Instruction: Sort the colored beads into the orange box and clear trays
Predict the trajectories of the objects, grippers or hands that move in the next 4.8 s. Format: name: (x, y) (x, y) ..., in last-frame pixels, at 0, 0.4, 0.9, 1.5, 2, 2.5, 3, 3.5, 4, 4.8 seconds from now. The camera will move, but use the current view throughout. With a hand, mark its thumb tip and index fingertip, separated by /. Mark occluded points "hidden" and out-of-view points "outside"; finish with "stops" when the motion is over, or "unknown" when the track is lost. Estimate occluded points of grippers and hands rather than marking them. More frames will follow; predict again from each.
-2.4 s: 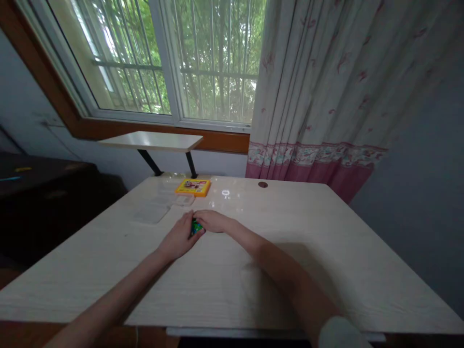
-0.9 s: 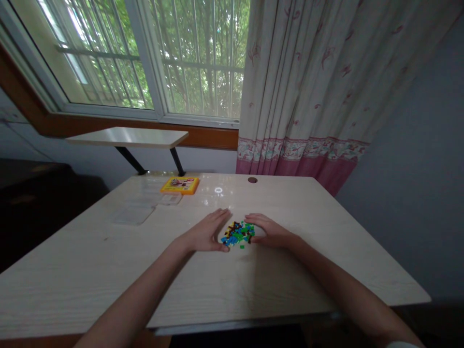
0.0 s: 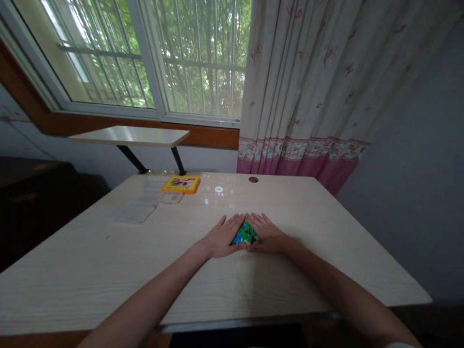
orange hinged box: (181, 184) (181, 184) (181, 184) (181, 184) (181, 183) (188, 184) (213, 186) (227, 194) (226, 194) (225, 190)
left hand: (245, 247)/(245, 217) (241, 247)/(242, 216) (236, 240)/(234, 216) (242, 238)/(242, 216) (197, 197)/(192, 193) (206, 193)/(202, 190) (229, 199)/(226, 192) (238, 210)/(238, 199) (216, 205)/(213, 201) (214, 207)/(212, 197)

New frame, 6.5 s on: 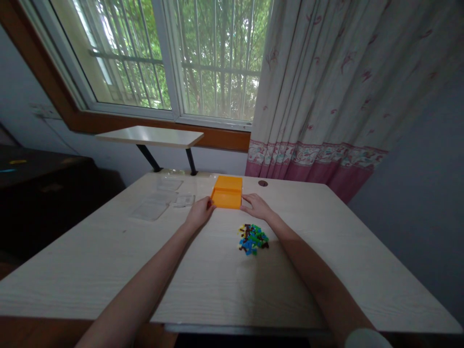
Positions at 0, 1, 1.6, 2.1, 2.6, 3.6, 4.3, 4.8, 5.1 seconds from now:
clear plastic case: (149, 210) hidden (170, 194) (242, 202) (244, 204) (243, 207) (241, 205) (247, 206) (248, 208)
right hand: (241, 208)/(241, 196) (241, 207)/(242, 195) (241, 203)/(241, 189) (250, 217)/(251, 191) (252, 214)/(249, 199) (249, 217)/(243, 205) (252, 215)/(244, 207) (264, 187)/(258, 190) (264, 189)/(258, 193)

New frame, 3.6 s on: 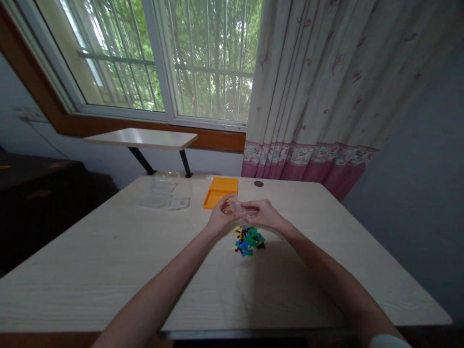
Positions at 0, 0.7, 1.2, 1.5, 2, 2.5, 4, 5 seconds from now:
clear plastic case: (238, 208) (236, 207) (242, 207) (243, 209) (244, 206) (241, 202) (245, 199) (246, 198)
left hand: (241, 214)/(234, 197) (239, 213)/(233, 195) (234, 213)/(234, 193) (233, 213)/(236, 194) (235, 212)/(232, 198) (234, 209)/(226, 195) (216, 207)/(218, 206) (155, 199)/(137, 206)
right hand: (244, 218)/(238, 206) (247, 216)/(240, 208) (259, 187)/(253, 191) (259, 189)/(254, 194) (260, 187)/(255, 187) (250, 211)/(251, 188) (252, 211)/(256, 193) (256, 204)/(260, 191)

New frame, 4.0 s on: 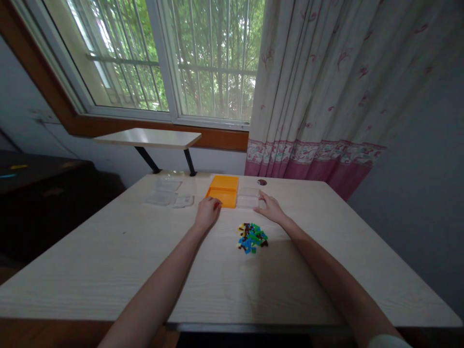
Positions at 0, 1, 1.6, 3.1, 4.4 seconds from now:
clear plastic case: (160, 198) (161, 199) (197, 185) (238, 206) (245, 209)
left hand: (219, 205)/(221, 204) (160, 197)/(143, 204) (198, 185)/(185, 181) (242, 212)/(234, 198) (233, 218)/(239, 197)
right hand: (255, 209)/(258, 192) (259, 203)/(263, 190) (263, 199)/(261, 192) (244, 214)/(241, 207) (260, 192)/(256, 189)

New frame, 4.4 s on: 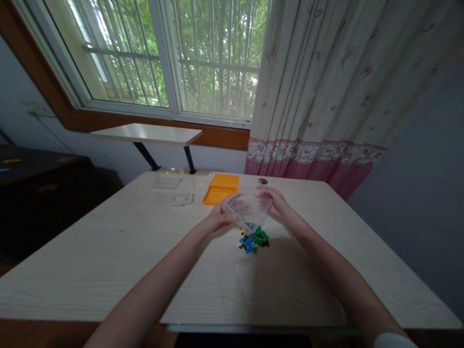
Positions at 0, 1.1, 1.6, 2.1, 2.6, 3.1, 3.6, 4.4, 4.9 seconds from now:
clear plastic case: (247, 208) (248, 202) (273, 196) stops
clear plastic case: (167, 182) (167, 182) (167, 182) (167, 182) (167, 182) (167, 183) (162, 180) (252, 204) (248, 207)
left hand: (235, 217)/(241, 196) (242, 216)/(237, 198) (237, 212)/(234, 200) (236, 213)/(236, 201) (213, 194)/(213, 188) (161, 182)/(149, 187) (161, 179)/(150, 179) (246, 215)/(242, 200) (247, 215)/(240, 202)
right hand: (262, 191)/(258, 188) (258, 218)/(259, 195) (284, 205)/(285, 190) (282, 209)/(283, 191) (281, 209)/(282, 191) (282, 205)/(284, 191) (285, 201)/(287, 188) (260, 220)/(266, 195) (259, 220)/(259, 201)

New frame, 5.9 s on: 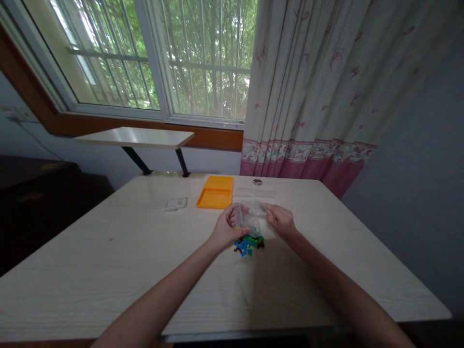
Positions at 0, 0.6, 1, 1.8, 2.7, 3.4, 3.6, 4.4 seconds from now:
clear plastic case: (247, 216) (250, 220) (251, 216) (281, 200) (288, 197) stops
left hand: (249, 233)/(243, 209) (243, 231)/(244, 207) (245, 228)/(241, 204) (227, 203)/(222, 193) (237, 206)/(234, 204) (235, 205)/(232, 206) (235, 205)/(232, 205) (179, 209)/(180, 196)
right hand: (267, 211)/(260, 208) (268, 199)/(265, 202) (277, 194)/(266, 199) (272, 206)/(270, 206) (279, 207)/(275, 207) (277, 207)/(273, 205) stops

